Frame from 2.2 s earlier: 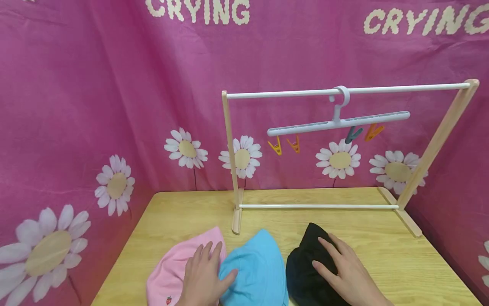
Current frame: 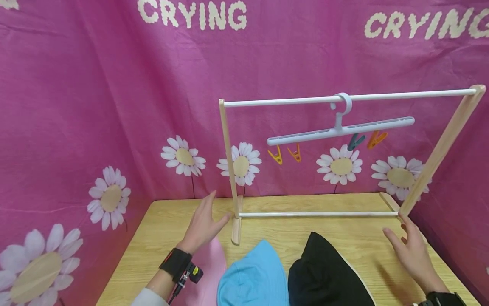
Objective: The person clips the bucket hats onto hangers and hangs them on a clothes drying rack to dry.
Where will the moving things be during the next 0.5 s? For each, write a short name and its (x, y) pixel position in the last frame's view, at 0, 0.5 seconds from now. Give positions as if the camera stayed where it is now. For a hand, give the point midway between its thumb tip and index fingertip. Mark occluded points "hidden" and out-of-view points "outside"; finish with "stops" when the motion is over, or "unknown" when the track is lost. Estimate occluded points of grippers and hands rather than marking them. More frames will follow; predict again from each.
left hand: (227, 199) (229, 188)
right hand: (389, 216) (409, 207)

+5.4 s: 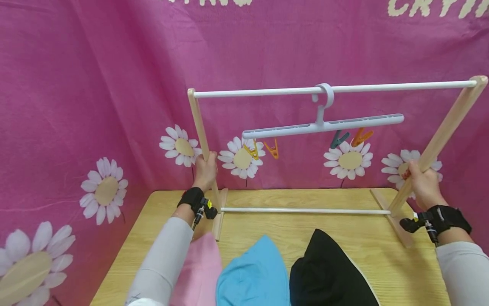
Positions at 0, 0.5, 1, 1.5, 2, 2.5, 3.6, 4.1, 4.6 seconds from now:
wooden drying rack with white rails: (336, 89) (320, 89) (312, 89) (305, 90) stops
white hanger with colored clips: (321, 127) (307, 124) (299, 124) (293, 126) stops
left hand: (219, 158) (210, 156) (204, 156) (200, 157) (197, 158) (197, 157) (200, 165) (197, 166) (196, 177)

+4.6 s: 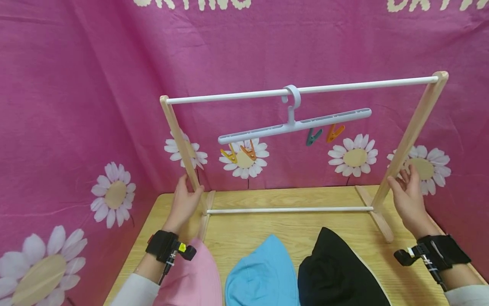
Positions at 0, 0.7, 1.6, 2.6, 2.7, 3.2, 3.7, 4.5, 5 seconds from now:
left hand: (201, 179) (204, 198) (204, 223) (191, 243) (190, 244) (181, 252) (177, 255) (176, 260) (179, 260)
right hand: (397, 169) (368, 187) (307, 212) (262, 230) (258, 231) (242, 238) (226, 242) (213, 247) (212, 248)

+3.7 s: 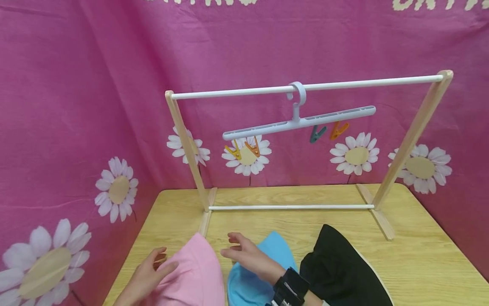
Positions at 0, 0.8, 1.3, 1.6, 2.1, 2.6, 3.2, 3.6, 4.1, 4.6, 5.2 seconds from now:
left hand: (179, 251) (179, 256) (182, 256) (182, 253) (181, 252) (185, 250) (187, 255) (187, 254) (185, 251) (187, 246) (186, 240)
right hand: (228, 238) (215, 243) (214, 244) (214, 245) (213, 246) (213, 245) (209, 243) (203, 240) (201, 238) (199, 234) (197, 229)

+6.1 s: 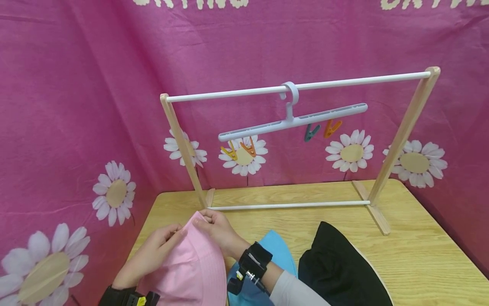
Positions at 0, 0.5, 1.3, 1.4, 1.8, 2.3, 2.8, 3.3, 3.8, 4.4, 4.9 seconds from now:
pink bucket hat: (189, 266) (194, 263) (204, 256) (204, 255) (208, 247) (215, 241) (225, 232) (239, 223) (246, 213) (253, 211) (252, 214)
left hand: (190, 232) (196, 225) (212, 214) (213, 212) (215, 206) (223, 201) (233, 194) (248, 179) (252, 160) (255, 149) (258, 146)
right hand: (199, 217) (205, 210) (216, 197) (217, 196) (220, 189) (230, 181) (241, 174) (255, 168) (263, 163) (270, 161) (266, 165)

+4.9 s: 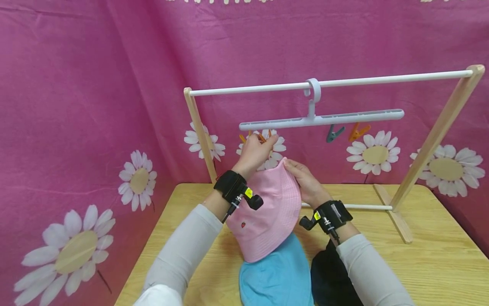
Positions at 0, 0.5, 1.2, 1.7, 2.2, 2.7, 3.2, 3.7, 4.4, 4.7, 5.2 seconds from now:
pink bucket hat: (267, 210) (267, 211) (264, 208) (265, 205) (266, 203) (267, 198) (264, 194) (262, 194) (264, 197) (265, 198) (261, 202)
left hand: (276, 143) (279, 138) (274, 138) (273, 137) (272, 139) (275, 141) (274, 141) (272, 140) (273, 151) (275, 167) (270, 169)
right hand: (284, 162) (283, 163) (283, 159) (282, 158) (282, 157) (282, 154) (278, 148) (276, 147) (277, 148) (278, 149) (279, 162)

